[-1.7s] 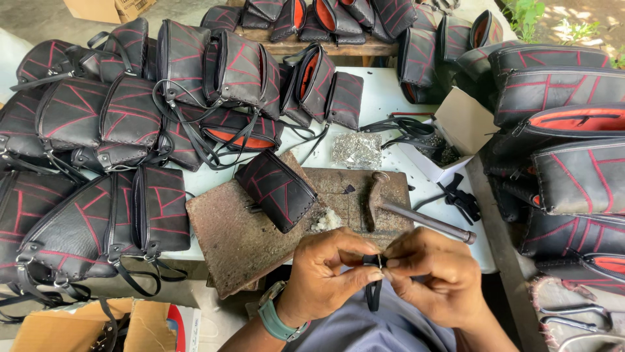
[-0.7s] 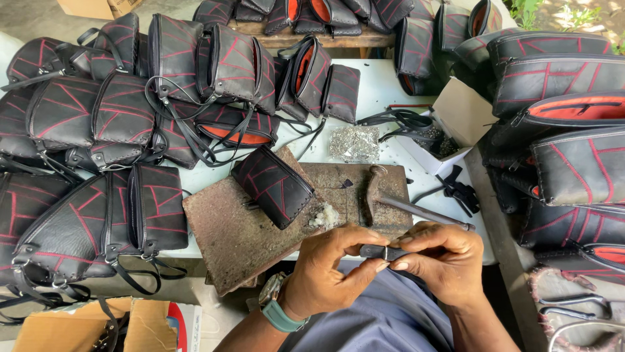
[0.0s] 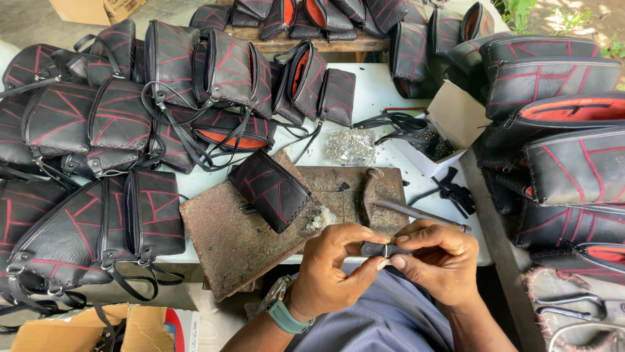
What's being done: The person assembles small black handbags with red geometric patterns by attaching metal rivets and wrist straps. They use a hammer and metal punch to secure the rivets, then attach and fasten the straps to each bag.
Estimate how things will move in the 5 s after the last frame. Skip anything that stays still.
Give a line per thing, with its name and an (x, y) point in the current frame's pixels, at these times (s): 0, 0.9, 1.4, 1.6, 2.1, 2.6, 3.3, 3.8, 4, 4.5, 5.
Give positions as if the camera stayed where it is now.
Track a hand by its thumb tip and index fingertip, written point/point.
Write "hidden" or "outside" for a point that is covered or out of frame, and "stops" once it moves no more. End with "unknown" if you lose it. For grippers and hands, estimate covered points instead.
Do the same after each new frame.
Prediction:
black leather wrist strap: (380, 251) (404, 261) (384, 251) (375, 251) (359, 255) (351, 252) (362, 251) (354, 254) (355, 253) (352, 257) (353, 258)
small black pouch with red pattern: (270, 190) (244, 174) (274, 172) (240, 172) (346, 179) (353, 180) (337, 187) (333, 186) stops
left hand: (382, 259)/(371, 227) (319, 180)/(305, 183) (267, 209)/(276, 207) (264, 222)/(239, 208) (326, 222)/(301, 222) (331, 174)/(345, 178) (335, 203)/(334, 207) (341, 211)/(343, 215) (342, 215)/(344, 219) stops
right hand: (396, 260)/(402, 246) (417, 232)/(418, 226) (402, 213)/(400, 207) (395, 210)/(393, 205) (369, 208)/(367, 203) (361, 208)/(361, 195) (366, 212)/(376, 204) (359, 214)/(373, 215) (357, 214)/(373, 216) (355, 215)/(370, 216) (354, 220)/(371, 220)

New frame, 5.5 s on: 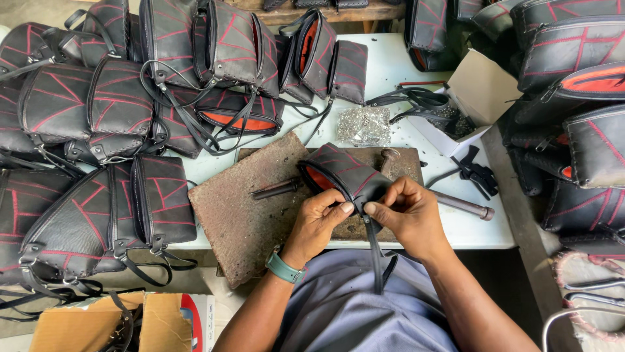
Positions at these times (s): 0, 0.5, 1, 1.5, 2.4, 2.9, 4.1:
black leather wrist strap: (375, 249) (351, 255) (317, 247) (315, 239) (316, 234) (318, 234) (337, 230)
small black pouch with red pattern: (344, 173) (336, 179) (312, 179) (322, 179) (321, 173) (320, 172) (335, 164)
small white cardboard box of rivets: (464, 108) (464, 108) (464, 108) (462, 105) (450, 101) (453, 101) (464, 95)
left hand: (350, 206)/(352, 210) (348, 204)/(343, 208) (305, 198)/(307, 194) (310, 188)/(311, 187) (308, 189)/(310, 188) (311, 191)/(314, 189) (324, 184)/(324, 187)
right hand: (370, 206)/(389, 206) (370, 212)/(377, 205) (461, 122)/(461, 118) (458, 125)/(457, 120) (454, 121)/(450, 123) (449, 127)/(445, 122) (452, 113)/(453, 107)

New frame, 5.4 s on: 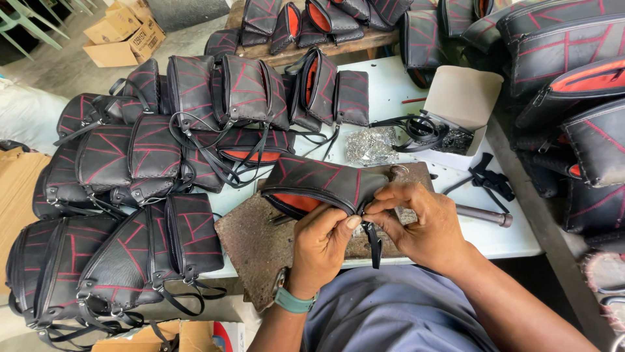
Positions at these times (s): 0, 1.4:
small black pouch with red pattern: (322, 186) (367, 274)
left hand: (358, 216)/(354, 213) (353, 338)/(344, 341)
right hand: (373, 217)/(389, 199) (374, 343)/(380, 346)

